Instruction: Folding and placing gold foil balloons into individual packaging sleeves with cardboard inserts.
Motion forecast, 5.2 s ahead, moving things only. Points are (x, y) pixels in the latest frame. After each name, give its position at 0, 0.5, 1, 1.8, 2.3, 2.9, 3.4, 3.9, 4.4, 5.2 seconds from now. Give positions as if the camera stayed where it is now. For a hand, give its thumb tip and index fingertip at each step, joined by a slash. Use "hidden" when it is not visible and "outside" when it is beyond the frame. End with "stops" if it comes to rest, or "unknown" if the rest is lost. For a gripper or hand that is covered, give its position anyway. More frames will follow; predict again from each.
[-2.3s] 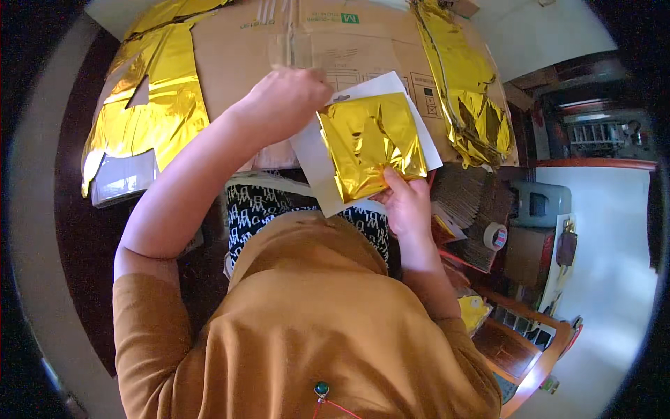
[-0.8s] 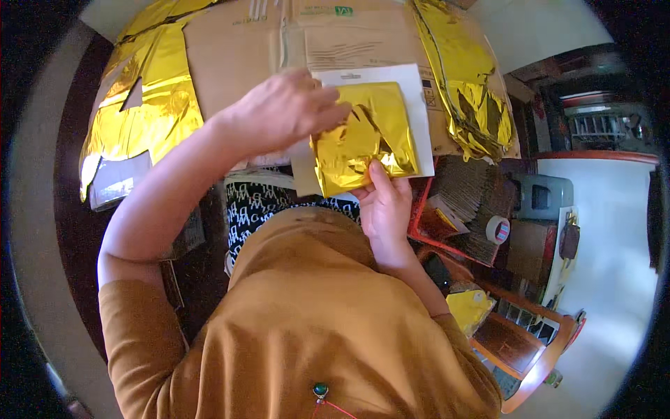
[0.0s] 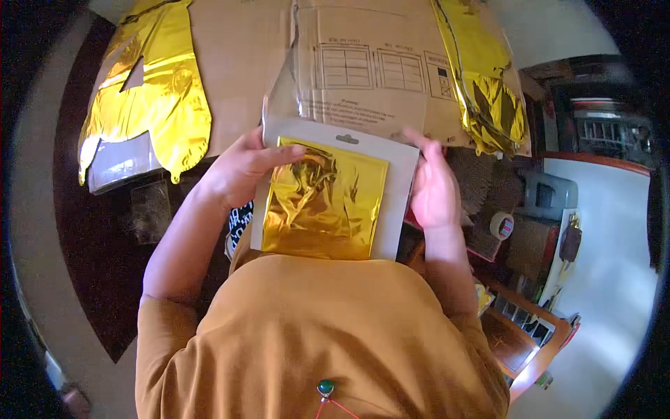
folded gold foil balloons on white card insert: (329, 199) (322, 177) (346, 127) (356, 114) (353, 86) (345, 86) (349, 85) (346, 81) stops
clear plastic packaging sleeve: (331, 183) (326, 171) (346, 130) (358, 120) (353, 90) (344, 90) (350, 90) (347, 85) stops
small white plastic straw: hidden hidden hidden hidden outside outside (384, 12) (413, 102) hidden hidden
left hand: (296, 155)/(305, 138) (269, 234)/(266, 189) (306, 183)/(271, 119) (320, 185)/(308, 111) (342, 148)/(363, 108) (354, 143)/(345, 130) (342, 139)/(346, 127) (345, 127)/(344, 118) (345, 129)/(343, 122) (375, 134)/(396, 124)
right hand: (434, 148)/(407, 135) (390, 200)/(374, 188) (393, 183)/(391, 152) (403, 163)/(429, 122) (406, 145)/(419, 111) outside (402, 54)/(400, 49) (412, 131)/(418, 115) (410, 130)/(409, 109) (419, 148)/(426, 142)

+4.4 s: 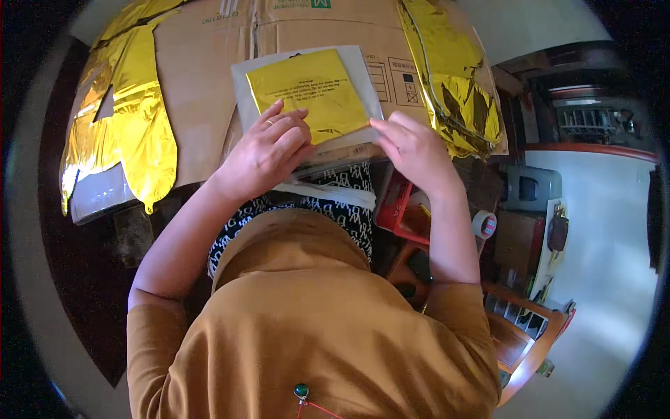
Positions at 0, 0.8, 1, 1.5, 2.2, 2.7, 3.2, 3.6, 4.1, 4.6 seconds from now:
folded gold foil balloons on white card insert: (308, 97) (309, 94) (309, 93) (309, 94) (305, 95) (306, 103) (307, 103) (308, 108) (307, 99) (329, 166)
clear plastic packaging sleeve: (309, 103) (312, 100) (313, 99) (312, 99) (307, 99) (308, 108) (308, 108) (308, 109) (307, 101) (329, 166)
left hand: (308, 147)/(305, 140) (339, 149)/(361, 137) (336, 147)/(359, 136) (338, 147)/(359, 136) (325, 166)/(333, 157) (187, 269)/(179, 274) (267, 182)/(270, 162) (258, 162)/(247, 157) (322, 172)/(357, 133) (280, 216)/(302, 197)
right hand: (377, 141)/(375, 120) (388, 158)/(394, 152) (382, 169)/(391, 164) (389, 156)/(395, 151) (353, 132)/(358, 129) (353, 147)/(358, 134) (371, 163)/(367, 134) (372, 139)/(386, 137) (368, 136)/(388, 133) (398, 127)/(402, 121)

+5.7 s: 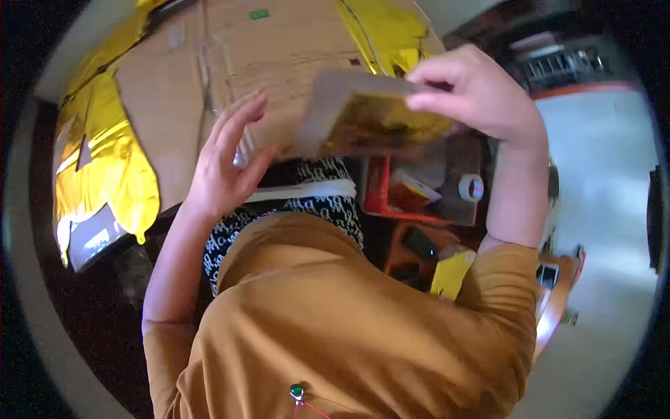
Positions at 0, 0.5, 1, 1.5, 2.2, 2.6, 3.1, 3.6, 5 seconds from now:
folded gold foil balloons on white card insert: (382, 115) (412, 182) hidden hidden hidden hidden hidden hidden hidden
clear plastic packaging sleeve: (377, 113) (412, 182) hidden hidden hidden hidden hidden hidden hidden
gold foil letter A balloon: (103, 155) (103, 155) (92, 170) (81, 164) (87, 161) (87, 146) (82, 160) (50, 237) (80, 159)
left hand: (264, 150)/(259, 102) (234, 206)/(240, 193) (142, 200)/(128, 193) (120, 171)/(119, 175) (85, 161)/(86, 159) (124, 154)/(115, 124) (53, 187)/(58, 192) (34, 304)/(37, 299) (133, 171)/(123, 141)
right hand: (412, 110)/(418, 98) (431, 180)/(430, 183) (417, 186)/(421, 186) (153, 190)/(154, 182) (175, 212)/(162, 191) (148, 157)/(137, 137) (126, 151)/(122, 118) (126, 137)/(119, 94) (172, 132)/(169, 106)

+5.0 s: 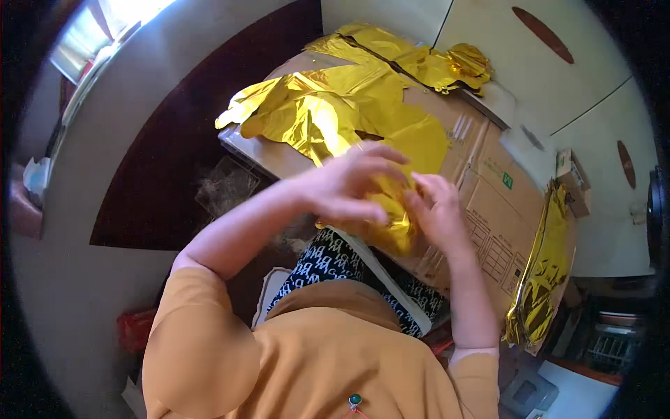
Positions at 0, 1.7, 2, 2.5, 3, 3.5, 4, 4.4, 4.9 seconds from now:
gold foil letter A balloon: (372, 136) (514, 233) (525, 239) stops
gold foil letter balloon with rounded lobes: (541, 267) (533, 262) (531, 259) (582, 320) outside hidden (630, 285) (587, 272) (547, 257)
left hand: (386, 198)/(395, 166) (461, 210)/(485, 192) (526, 215)/(533, 208) (542, 239)/(551, 226) (519, 313)/(539, 291) (568, 335)/(597, 301) (616, 286)/(630, 264) (566, 218)/(584, 223) (484, 296)/(490, 296)
right hand: (409, 193)/(420, 172) (553, 210)/(557, 216) (549, 210)/(548, 214) (607, 326)/(607, 324) unknown

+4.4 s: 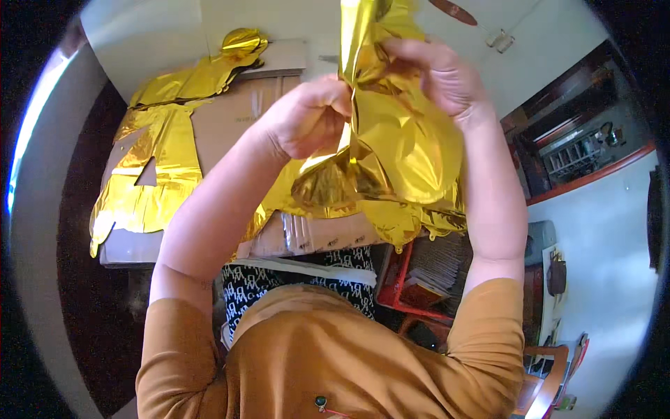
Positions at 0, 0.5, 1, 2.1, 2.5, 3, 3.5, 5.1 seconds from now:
gold foil letter balloon with rounded lobes: (387, 131) (378, 147) (338, 171) (339, 168) (330, 175) stops
gold foil letter balloon: (197, 75) (197, 75) (197, 75) (197, 75) (196, 76) (197, 78) (200, 75) (47, 125)
left hand: (349, 104)/(382, 89) (347, 229)/(357, 223) (286, 222)/(275, 192) (289, 179)/(280, 136) (246, 72)/(245, 66) (241, 65)/(241, 64) (244, 65)/(246, 64) unknown
right hand: (393, 38)/(368, 31) (376, 52)/(373, 54) (338, 106)/(340, 104) (341, 114)/(348, 109) (302, 81)/(307, 69) (261, 63)/(259, 58) (260, 61)/(258, 60) (236, 80)/(244, 62)

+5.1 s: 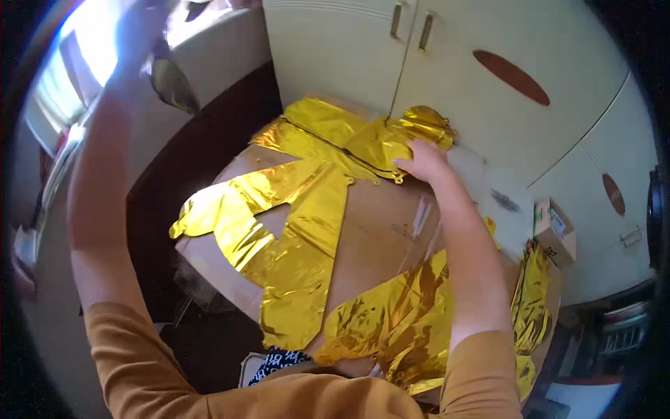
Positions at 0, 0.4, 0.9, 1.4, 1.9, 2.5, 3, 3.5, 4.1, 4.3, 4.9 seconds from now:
gold foil letter balloon: (170, 75) (364, 240) (536, 358) (512, 343) (466, 325) (465, 348) (449, 359) (440, 351) (439, 357) (442, 354) (449, 356)
left hand: outside (370, 155)/(388, 113) (446, 281)/(467, 226) (482, 211)/(490, 200) (391, 331)/(400, 325) (399, 386)/(420, 365) (386, 391)/(397, 380) (401, 311)/(409, 286) (417, 308)/(428, 286) (416, 321)/(431, 298) (409, 337)/(429, 315)
right hand: (396, 163)/(410, 144) (421, 196)/(434, 79) (622, 276)/(618, 255) (507, 388)/(507, 380) (451, 345)/(455, 339) (471, 365)/(474, 363) (463, 383)/(465, 380) (435, 383)/(437, 378) (434, 388)/(436, 382) (437, 383)/(438, 378) (458, 363)/(474, 373)

